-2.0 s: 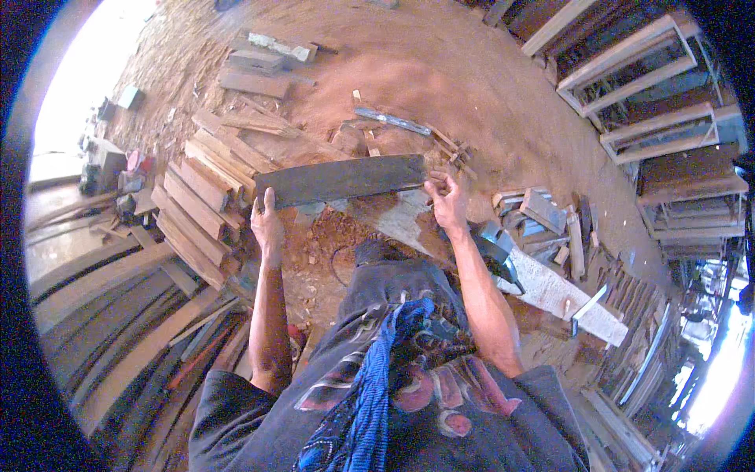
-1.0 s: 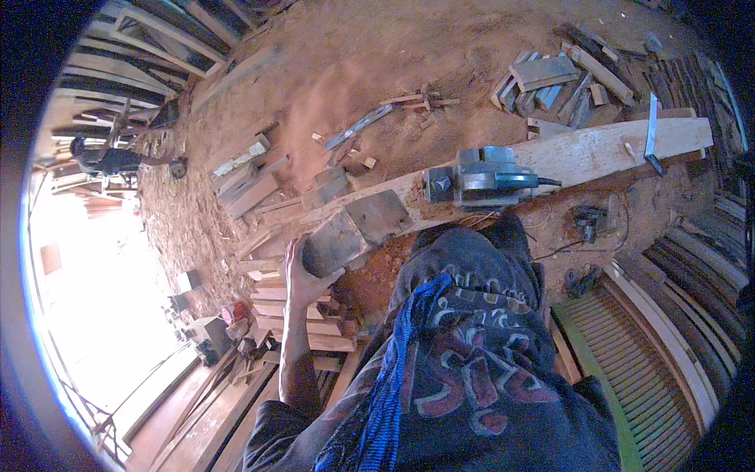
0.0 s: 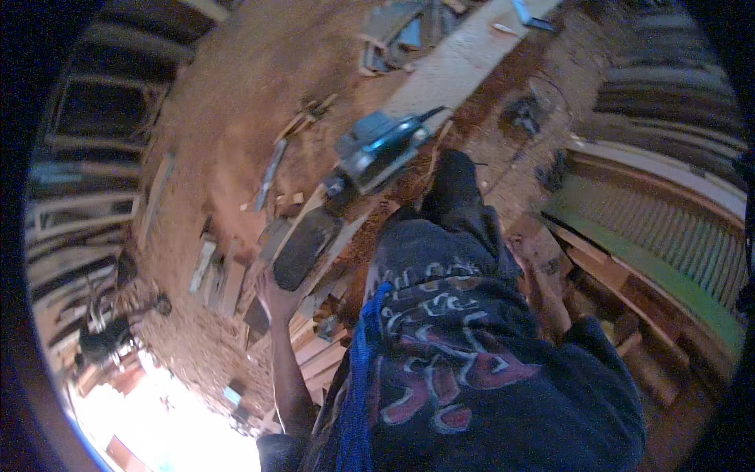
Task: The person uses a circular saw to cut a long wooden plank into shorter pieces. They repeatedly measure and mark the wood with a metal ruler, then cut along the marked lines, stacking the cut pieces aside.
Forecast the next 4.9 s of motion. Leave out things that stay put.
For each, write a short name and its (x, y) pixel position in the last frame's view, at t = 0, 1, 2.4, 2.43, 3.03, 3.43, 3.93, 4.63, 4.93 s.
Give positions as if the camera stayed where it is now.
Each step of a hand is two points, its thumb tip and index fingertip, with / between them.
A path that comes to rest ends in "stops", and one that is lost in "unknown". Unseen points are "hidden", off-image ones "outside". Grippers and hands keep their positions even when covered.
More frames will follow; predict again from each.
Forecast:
dark weathered wooden block: (295, 260) (253, 232) hidden hidden (264, 237) (259, 225) (260, 228) (264, 232) (253, 241)
hammer with wooden handle: hidden (508, 281) (494, 273) (494, 273) (488, 313) (486, 260) (328, 155) (211, 301) (292, 200)
left hand: (301, 283)/(267, 262) (264, 263)/(233, 240) (348, 286)/(328, 258) (349, 286)/(329, 257) (327, 275)/(303, 246) (267, 249)/(224, 230) (248, 257)/(216, 265) (232, 307)/(242, 280) (251, 270)/(224, 274)
right hand: (502, 237)/(504, 241) (458, 308)/(458, 310) (493, 280)/(494, 283) (494, 281)/(494, 284) (492, 305)/(489, 306) (482, 241)/(479, 244) (368, 153)/(377, 141) (247, 268)/(251, 253) (325, 190)/(333, 171)

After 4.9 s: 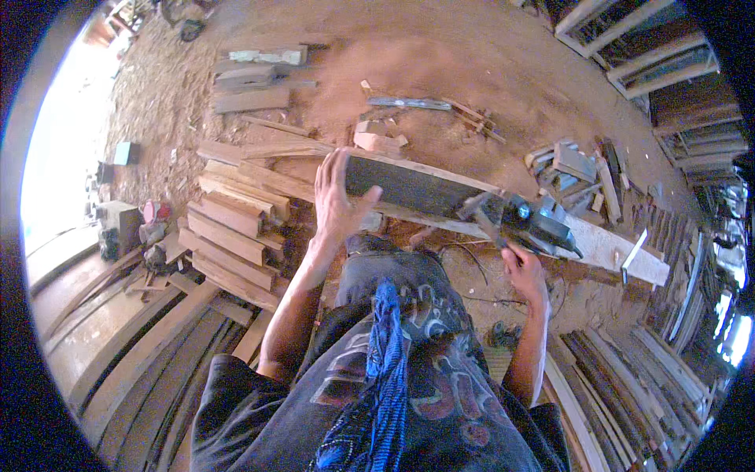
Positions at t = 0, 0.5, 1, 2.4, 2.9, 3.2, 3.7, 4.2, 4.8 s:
dark weathered wooden block: (419, 189) (410, 196) (419, 187) (407, 210) (410, 196) (400, 196) (403, 201) (402, 214) (399, 198)
hammer with wooden handle: (490, 229) (523, 263) (499, 206) (521, 268) (519, 234) (421, 212) (438, 233) (514, 270) (416, 201)
left hand: (375, 193)/(347, 153) (410, 206)/(422, 166) (363, 174)/(355, 153) (406, 221)/(422, 183) (356, 165)/(345, 149) (302, 185)/(309, 185) (378, 200)/(363, 167) (409, 216)/(418, 181) (309, 182)/(302, 172)
right hand: (501, 250)/(507, 242) (520, 287)/(522, 285) (506, 226)/(511, 222) (513, 293)/(504, 301) (524, 258)/(528, 253) (443, 228)/(450, 218) (452, 252)/(460, 240) (513, 294)/(512, 299) (432, 217)/(441, 208)

